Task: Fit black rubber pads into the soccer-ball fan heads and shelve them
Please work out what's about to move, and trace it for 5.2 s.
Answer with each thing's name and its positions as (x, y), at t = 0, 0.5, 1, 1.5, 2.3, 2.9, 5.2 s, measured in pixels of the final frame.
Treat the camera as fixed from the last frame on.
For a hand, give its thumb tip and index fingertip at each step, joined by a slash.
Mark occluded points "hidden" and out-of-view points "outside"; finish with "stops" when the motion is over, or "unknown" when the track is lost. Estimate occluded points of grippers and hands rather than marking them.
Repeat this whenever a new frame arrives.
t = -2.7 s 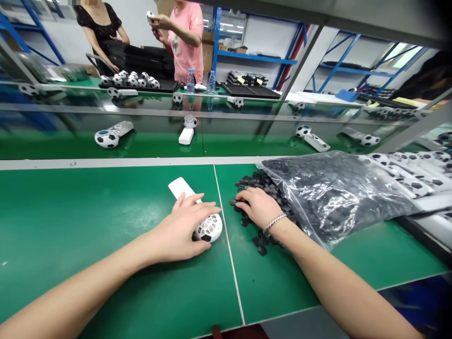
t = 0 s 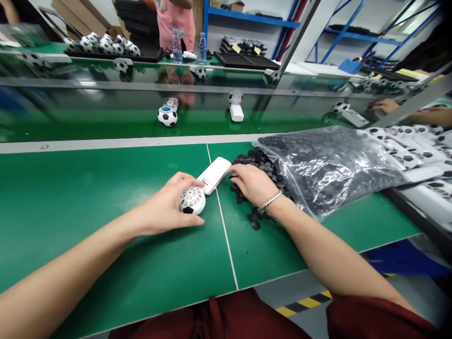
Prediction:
white soccer-ball handheld fan: (203, 186) (205, 188) (206, 190) (205, 190) (197, 189) (194, 179) (298, 111)
black rubber pad: (230, 175) (202, 208) (202, 209) (201, 207) (198, 197) hidden hidden
left hand: (201, 217)/(205, 188) (195, 212)/(204, 187) (207, 212)/(206, 191) (203, 210)/(205, 191) (199, 207)/(198, 183) (166, 155)/(187, 169) (172, 165)/(183, 166)
right hand: (233, 178)/(227, 173) (208, 206)/(202, 210) (203, 209)/(205, 208) (200, 209)/(207, 205) (209, 203)/(208, 181) (221, 183)/(219, 165) unknown

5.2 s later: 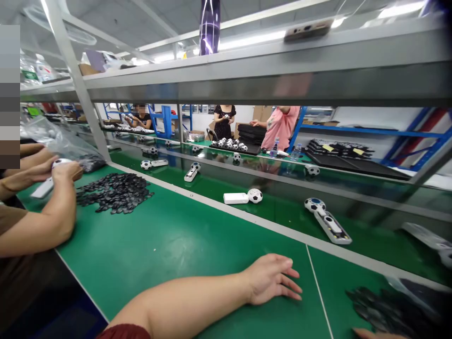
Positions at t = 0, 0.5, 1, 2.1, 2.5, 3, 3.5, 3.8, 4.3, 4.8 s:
white soccer-ball handheld fan: (192, 171) (192, 171) (216, 173) (308, 271) (330, 275) outside (370, 338) (350, 328) (346, 326) outside
black rubber pad: hidden hidden hidden (360, 338) (352, 326) (342, 311) (336, 326) (313, 332) (307, 324) (307, 334)
left hand: (291, 261)/(290, 262) (226, 195)/(220, 189) (207, 180)/(200, 176) (244, 258)/(237, 240) (252, 244)/(244, 215) (277, 309)/(283, 270) (294, 323)/(301, 273) outside/(303, 279) (311, 334)/(304, 284) outside/(303, 286)

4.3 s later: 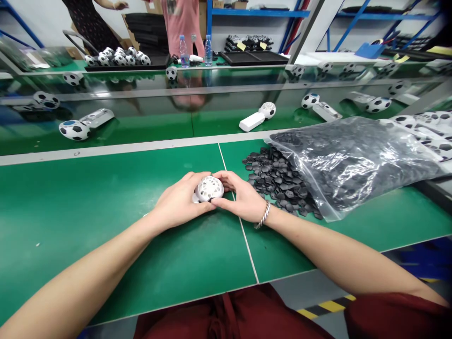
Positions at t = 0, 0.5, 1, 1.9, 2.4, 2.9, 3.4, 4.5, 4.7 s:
white soccer-ball handheld fan: (203, 193) (206, 197) (190, 189) (193, 185) (194, 188) (205, 187) (208, 188) stops
black rubber pad: (211, 200) (214, 204) (203, 201) (200, 199) hidden hidden hidden hidden hidden
black rubber pad: hidden hidden hidden (217, 199) (217, 206) (209, 212) (201, 213) hidden hidden
black rubber pad: hidden hidden hidden hidden hidden hidden (228, 191) (220, 207) (219, 208)
left hand: (215, 203)/(211, 175) (213, 207)/(210, 177) (193, 195)/(212, 176) (222, 206)/(214, 178) (224, 215)/(218, 181) (221, 217)/(226, 192) (210, 218)/(227, 193) (220, 212)/(227, 190) (218, 213)/(226, 188)
right hand: (213, 203)/(213, 179) (229, 180)/(228, 170) (238, 184)/(236, 184) (218, 201)/(221, 187) (230, 187)/(232, 183) (246, 190)/(244, 190) (231, 194)/(228, 194) (220, 210)/(224, 201) (219, 210)/(226, 198)

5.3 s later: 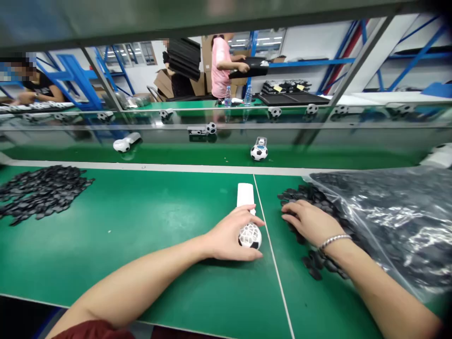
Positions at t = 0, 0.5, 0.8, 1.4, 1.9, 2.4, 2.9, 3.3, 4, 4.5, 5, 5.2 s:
white soccer-ball handheld fan: (248, 218) (254, 214) (260, 214) (264, 220) (261, 220) (251, 176) (249, 140) (348, 160) stops
white soccer-ball handheld fan: (126, 142) (126, 142) (126, 142) (126, 142) (126, 142) (126, 142) (126, 142) (183, 131) (216, 135) (270, 216) (266, 216) (255, 221)
black rubber pad: (254, 245) (237, 235) hidden hidden hidden hidden hidden hidden hidden hidden hidden hidden
black rubber pad: hidden hidden (267, 218) (245, 234) (245, 231) hidden hidden hidden hidden hidden hidden hidden
black rubber pad: hidden hidden hidden hidden hidden hidden hidden hidden hidden (277, 211) (280, 212) (274, 221)
left hand: (261, 259)/(266, 228) (238, 242)/(251, 217) (247, 241)/(246, 213) (246, 241)/(252, 217) (246, 234)/(251, 217) (221, 160)/(232, 171) (190, 153)/(171, 147) (190, 145)/(176, 140) (200, 149)/(184, 129) (265, 225)/(260, 195) (249, 226)/(253, 197) (255, 232)/(258, 202)
right hand: (287, 213)/(284, 214) (281, 213)/(280, 216) (271, 218)/(265, 219) (248, 234)/(248, 237) (244, 229)/(253, 231) (256, 206)/(251, 188) (253, 153)/(257, 152) (263, 174)/(266, 160) (291, 210)/(287, 209) (281, 214)/(275, 212) (283, 213)/(281, 214) (277, 223)/(277, 222)

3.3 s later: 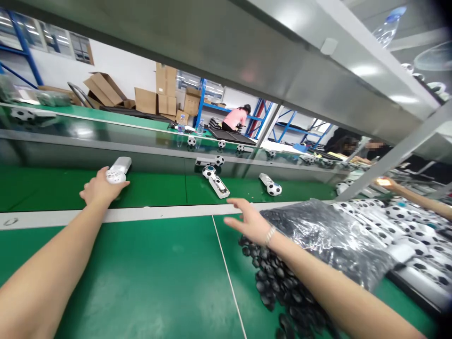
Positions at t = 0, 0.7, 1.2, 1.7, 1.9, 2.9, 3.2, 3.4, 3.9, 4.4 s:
white soccer-ball handheld fan: (119, 170) hidden outside outside outside outside outside outside outside outside
black rubber pad: hidden hidden (247, 274) (252, 278) (249, 298) (242, 323) (238, 329) (231, 336) (229, 336) (219, 322)
black rubber pad: hidden hidden hidden hidden hidden hidden hidden hidden (251, 261) (251, 279)
left hand: (130, 177)/(106, 168) (147, 197)/(121, 166) (239, 308)/(227, 253) (217, 313)/(218, 256) (227, 323)/(225, 264) (233, 328)/(234, 279) (227, 334)/(232, 280) (215, 331)/(237, 283) (210, 322)/(239, 284) (206, 313)/(224, 277)
right hand: (225, 219)/(226, 201) (254, 260)/(249, 258) (251, 278)/(244, 276) (255, 279)/(253, 281) (252, 300)/(251, 298) (241, 338)/(235, 280) (248, 274)/(244, 258) (253, 246)/(249, 244) (250, 258)/(249, 256) (252, 280)/(241, 276)

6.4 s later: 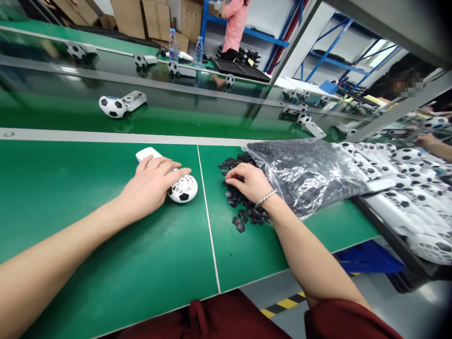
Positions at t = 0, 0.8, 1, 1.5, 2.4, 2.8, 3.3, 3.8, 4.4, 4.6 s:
white soccer-ball handheld fan: (169, 176) (183, 186) (184, 187) (184, 187) (182, 186) (182, 186) (183, 185) (188, 185) (188, 184) (195, 187)
black rubber pad: (184, 197) (187, 213) (187, 214) (186, 214) (184, 216) (183, 216) (182, 214) hidden hidden hidden
black rubber pad: (226, 181) (207, 203) (206, 204) (203, 206) (200, 208) (199, 208) (198, 208) (195, 210) (182, 210) (175, 208)
left hand: (164, 181)/(188, 172) (183, 215)/(203, 193) (182, 215)/(203, 194) (200, 224)/(204, 193) (201, 211)/(201, 195) (198, 211)/(200, 195) (195, 212)/(200, 197) (200, 219)/(198, 190) (188, 217)/(195, 190) (183, 212)/(198, 188)
right hand: (228, 180)/(227, 180) (208, 205)/(207, 203) (208, 207)/(206, 205) (203, 207)/(207, 202) (198, 209)/(206, 208) (197, 208)/(206, 209) (192, 209)/(205, 209) (230, 177)/(230, 175) (228, 178)/(221, 175) (218, 185)/(215, 184)

